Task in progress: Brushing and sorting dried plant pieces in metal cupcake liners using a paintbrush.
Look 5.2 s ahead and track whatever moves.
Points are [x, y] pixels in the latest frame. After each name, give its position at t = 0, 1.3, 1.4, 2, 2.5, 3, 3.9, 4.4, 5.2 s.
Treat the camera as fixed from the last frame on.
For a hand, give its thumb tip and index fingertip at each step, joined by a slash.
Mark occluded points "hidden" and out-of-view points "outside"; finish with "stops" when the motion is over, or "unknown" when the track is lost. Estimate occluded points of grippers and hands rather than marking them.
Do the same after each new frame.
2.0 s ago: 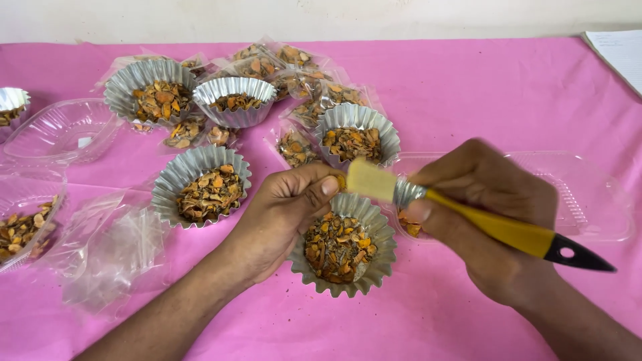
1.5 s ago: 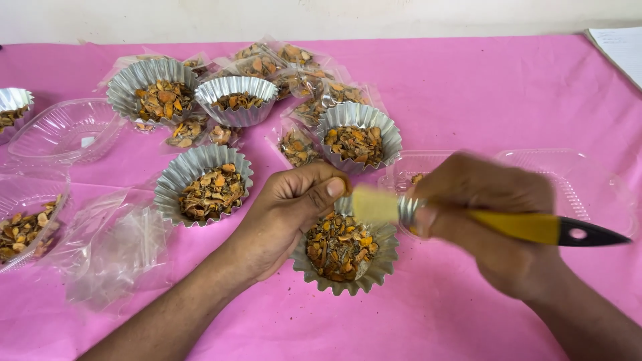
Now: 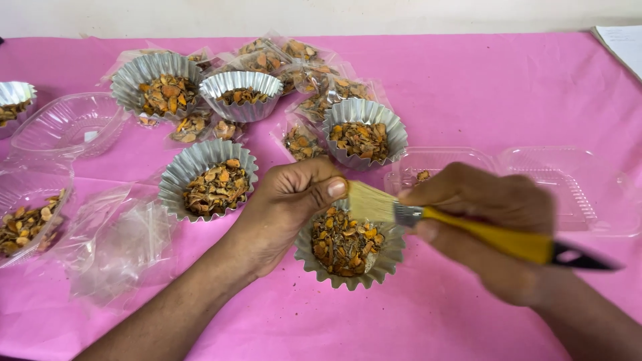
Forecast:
yellow paintbrush with black tip: [481, 234] [475, 178] [470, 177] [442, 222] [417, 223] [403, 226] [458, 233] [488, 221] [459, 210]
small dried orange plant piece: hidden hidden hidden hidden [367, 202] [367, 200] [345, 182] [354, 180] [361, 191]
left hand: [344, 183]/[342, 203] [348, 229]/[367, 242] [334, 252]/[370, 240] [372, 217]/[363, 235] [363, 200]/[379, 205] [367, 205]/[382, 217] [340, 184]/[359, 177] [346, 179]/[348, 188] [355, 186]/[348, 195]
right hand: [415, 224]/[405, 201] [441, 177]/[428, 180] [436, 169]/[422, 171] [394, 222]/[386, 202] [367, 219]/[371, 200] [374, 218]/[368, 192] [400, 223]/[399, 194] [421, 223]/[412, 206] [416, 195]/[406, 174]

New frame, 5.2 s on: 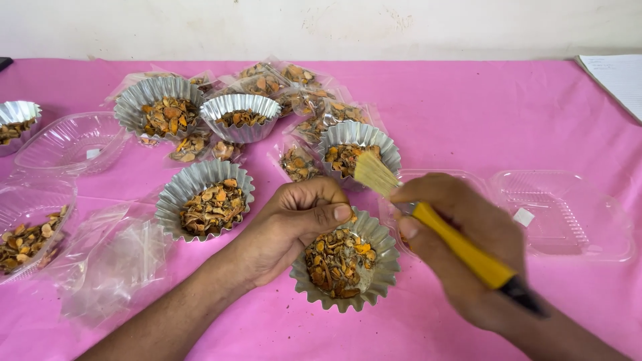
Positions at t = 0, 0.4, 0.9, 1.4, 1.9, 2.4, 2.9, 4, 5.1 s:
yellow paintbrush with black tip: [448, 236] [400, 245] [403, 244] [399, 241] [405, 237] [422, 229] [482, 221] [469, 196] [454, 207]
small dried orange plant piece: [353, 216] [356, 228] [362, 222] [360, 212] [356, 213] [347, 211] [350, 212] hidden hidden
left hand: [348, 211]/[341, 219] [351, 224]/[344, 231] [348, 220]/[381, 219] [345, 211]/[371, 216] [347, 216]/[366, 218] [342, 212]/[334, 227] [346, 212]/[345, 225] [330, 288]/[338, 287] [303, 280]/[305, 292]
right hand: [407, 220]/[396, 200] [358, 238]/[361, 211] [354, 233]/[360, 204] [353, 231]/[359, 193] [356, 234]/[357, 194] [392, 212]/[377, 170] [450, 213]/[437, 191] [430, 190]/[421, 195] [422, 204]/[415, 207]

